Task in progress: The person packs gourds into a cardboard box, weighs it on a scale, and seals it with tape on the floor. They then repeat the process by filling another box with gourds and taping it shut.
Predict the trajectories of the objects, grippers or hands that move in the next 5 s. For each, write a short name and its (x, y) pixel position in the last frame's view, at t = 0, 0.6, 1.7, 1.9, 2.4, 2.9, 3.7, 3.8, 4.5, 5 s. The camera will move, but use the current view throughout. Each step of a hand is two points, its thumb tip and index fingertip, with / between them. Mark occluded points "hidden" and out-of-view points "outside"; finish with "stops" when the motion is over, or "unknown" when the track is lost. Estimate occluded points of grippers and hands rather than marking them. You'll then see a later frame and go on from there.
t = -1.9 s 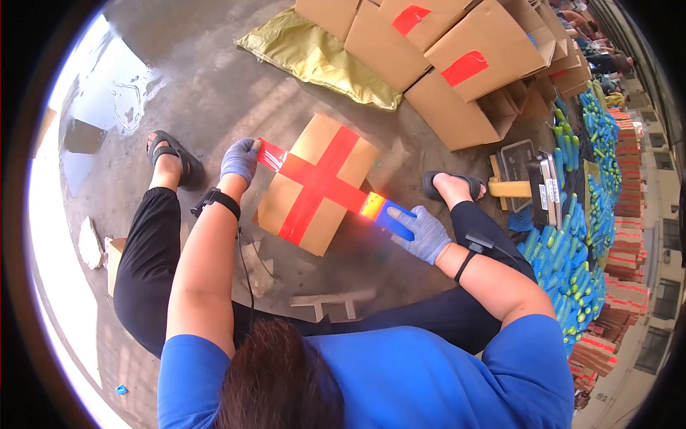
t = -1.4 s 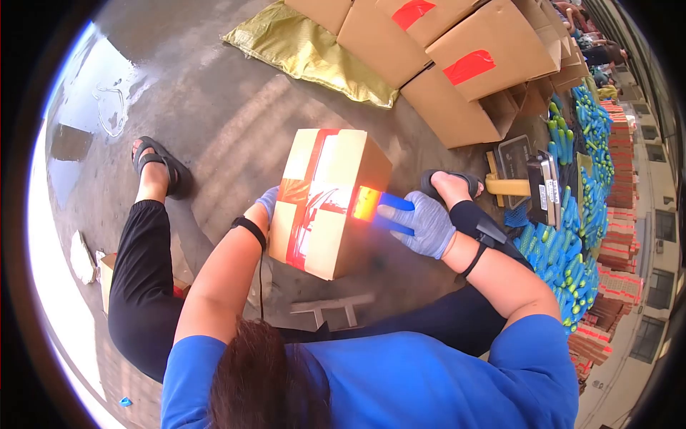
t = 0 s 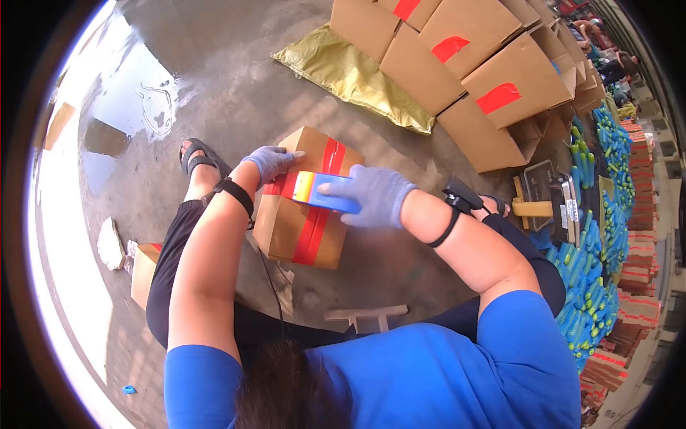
cardboard box with red tape: (308, 197) (337, 211) (321, 200) (321, 201) (326, 170) (78, 284) (130, 305) stops
blue tape dispenser with red tape: (325, 191) (369, 209) (395, 241) (387, 247) stops
cardboard box of gourds: (520, 84) (520, 84) (520, 84) (520, 84) (520, 84) (520, 84) (520, 84) (529, 67) (413, 134) (339, 173)
left hand: (305, 156)/(295, 158) (297, 173)/(314, 187) (305, 159)/(302, 157) (289, 180)/(294, 190) (312, 213)/(280, 185) (107, 382)/(87, 342) (158, 365)/(123, 340) (200, 419)/(139, 371) (348, 185)/(347, 175) (265, 191)/(267, 185)
right hand: (349, 218)/(327, 191) (384, 223)/(363, 213) (386, 237)/(378, 230) (369, 223)/(366, 221) (353, 161)/(336, 159) (106, 314)/(92, 236) (521, 74)/(547, 50) (543, 81)/(562, 64) (372, 203)/(373, 200) (344, 232)/(349, 215)

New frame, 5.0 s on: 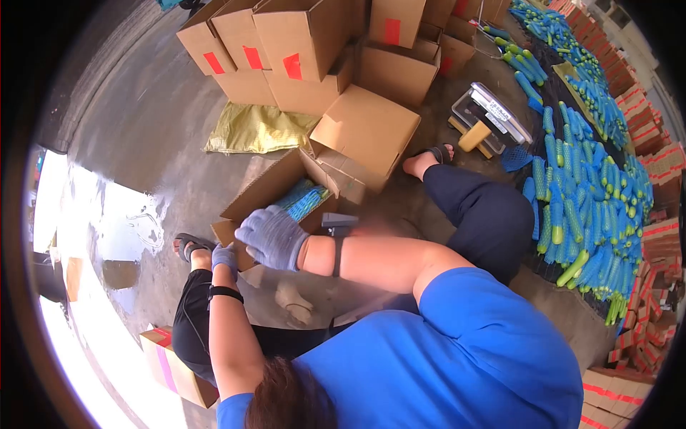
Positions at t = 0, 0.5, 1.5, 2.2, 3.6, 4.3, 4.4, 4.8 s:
blue tape dispenser with red tape: (353, 245) (353, 245) (353, 245) (353, 245) (281, 197) (268, 207) stops
left hand: (239, 249)/(241, 244) (241, 253)/(230, 246) (256, 232)/(254, 236) (282, 237)/(268, 218) (246, 209)/(249, 208) (237, 212)/(244, 215) (220, 225)/(226, 227) (261, 230)/(264, 233)
right hand: (256, 249)/(252, 236) (319, 208)/(323, 199) (299, 227)/(307, 208) (316, 194)/(324, 187) (296, 200)/(280, 179) (289, 220)/(269, 197) (285, 218)/(266, 197) (284, 211)/(270, 202)

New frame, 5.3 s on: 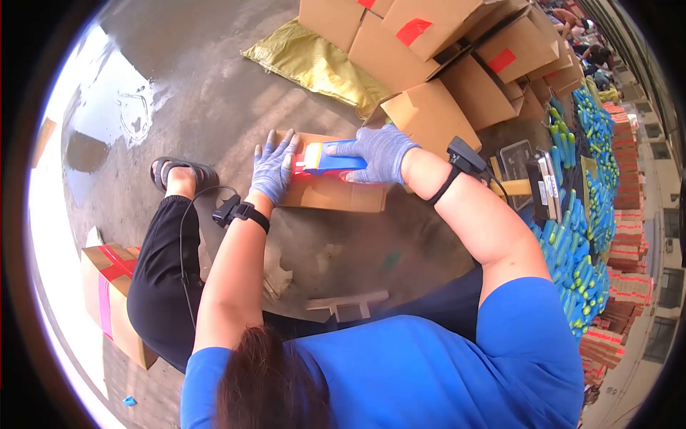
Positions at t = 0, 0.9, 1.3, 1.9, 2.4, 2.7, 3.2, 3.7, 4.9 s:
blue tape dispenser with red tape: (332, 159) hidden hidden (387, 220) (401, 219) (373, 214) (382, 222) (366, 214) (334, 211)
cardboard box of gourds: (327, 174) (336, 174) (336, 173) (323, 194) (340, 208) (340, 208) (325, 203) (347, 215) (272, 206)
left hand: (295, 159)/(296, 138) (308, 167)/(298, 134) (308, 166)/(303, 132) (298, 201)/(273, 202) (358, 177)/(370, 206) (342, 186)/(342, 195) (296, 182)/(296, 185) (312, 157)/(313, 169) (228, 178)/(244, 172)
right hand: (354, 179)/(337, 153) (409, 191)/(402, 183) (387, 194)/(383, 186) (392, 234)/(380, 204) (409, 248)/(415, 213) (391, 247)/(384, 213) (394, 241)/(381, 221) (384, 234)/(362, 217) (348, 225)/(329, 208)

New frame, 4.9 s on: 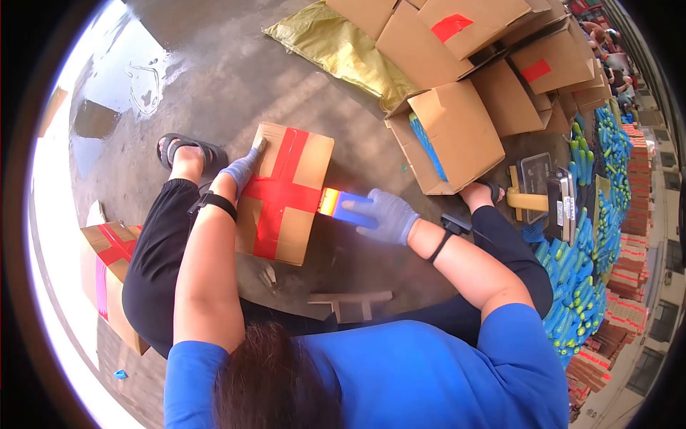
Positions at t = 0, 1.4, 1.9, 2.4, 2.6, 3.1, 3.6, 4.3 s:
blue tape dispenser with red tape: (348, 207) (390, 233) (423, 238) stops
cardboard box of gourds: (283, 194) (333, 186) (336, 183) hidden hidden (86, 343) (85, 324) (90, 318)
left hand: (238, 162)/(256, 157) (323, 146)/(307, 140) (310, 157)/(315, 164) unknown
right hand: (362, 225)/(344, 206) (378, 223)/(373, 210) (386, 169)/(350, 169) unknown

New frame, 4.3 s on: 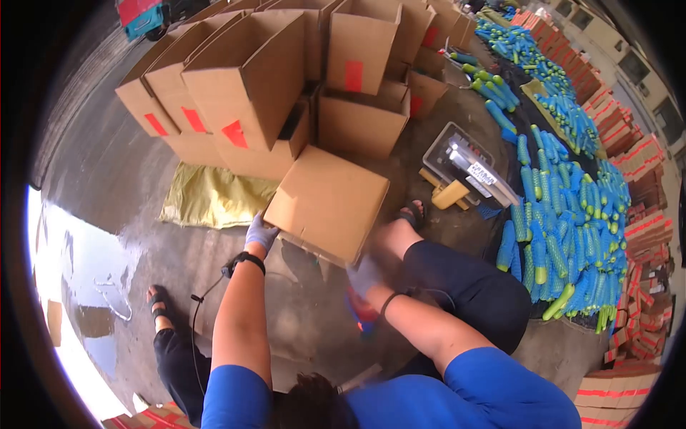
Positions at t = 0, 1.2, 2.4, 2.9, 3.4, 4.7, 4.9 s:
blue tape dispenser with red tape: (362, 309) (362, 309) (362, 309) (358, 322) (260, 290) (281, 279) (249, 309)
cardboard box of gourds: (327, 204) (259, 307) (260, 301) (260, 303) (254, 306) stops
left hand: (276, 223)/(266, 211) (232, 331)/(202, 320) (254, 322)/(243, 303) (251, 322)/(242, 303) (252, 324)/(240, 306) (258, 289)/(259, 288) (244, 295)/(249, 299)
right hand: (348, 260)/(364, 253) (287, 280)/(299, 268) (315, 307)/(311, 302) (359, 312)/(348, 309) (269, 286)/(253, 272) (281, 288)/(278, 267) (268, 323)/(237, 290)

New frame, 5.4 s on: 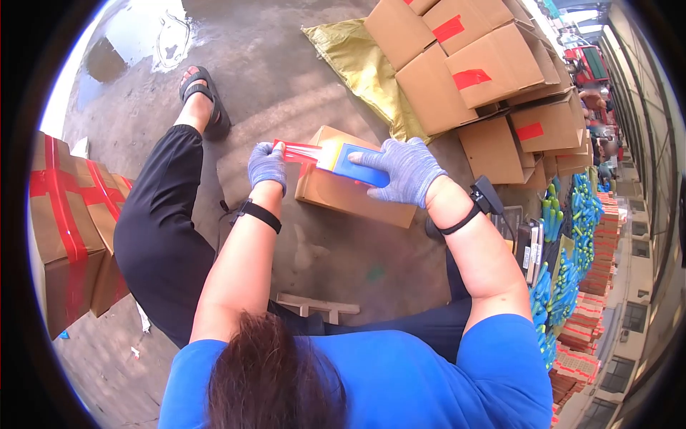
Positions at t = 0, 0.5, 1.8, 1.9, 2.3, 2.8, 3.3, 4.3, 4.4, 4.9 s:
blue tape dispenser with red tape: (354, 163) (376, 167) (380, 177) (378, 174) (371, 168) (368, 163) (415, 186) (435, 204) (427, 212) (398, 245)
cardboard box of gourds: (356, 182) (356, 182) (356, 182) (356, 182) (356, 182) (350, 173) (397, 181) (434, 183) (425, 181) (419, 209)
left hand: (279, 142)/(277, 150) (265, 111)/(265, 112) (253, 146)/(257, 148) (254, 149)/(259, 151) (275, 159)/(279, 164) (294, 159)/(284, 148) (362, 179)/(362, 140) (366, 186)/(377, 151) (382, 201)/(400, 177) (360, 171)/(348, 153)
right hand: (377, 192)/(359, 160) (396, 186)/(384, 161) (392, 190)/(382, 172) (390, 191)/(379, 172) (384, 181)/(374, 168) (385, 179)/(372, 165) (423, 210)/(409, 185) (428, 207)/(419, 198) (416, 211)/(412, 205) (398, 255)/(392, 232)

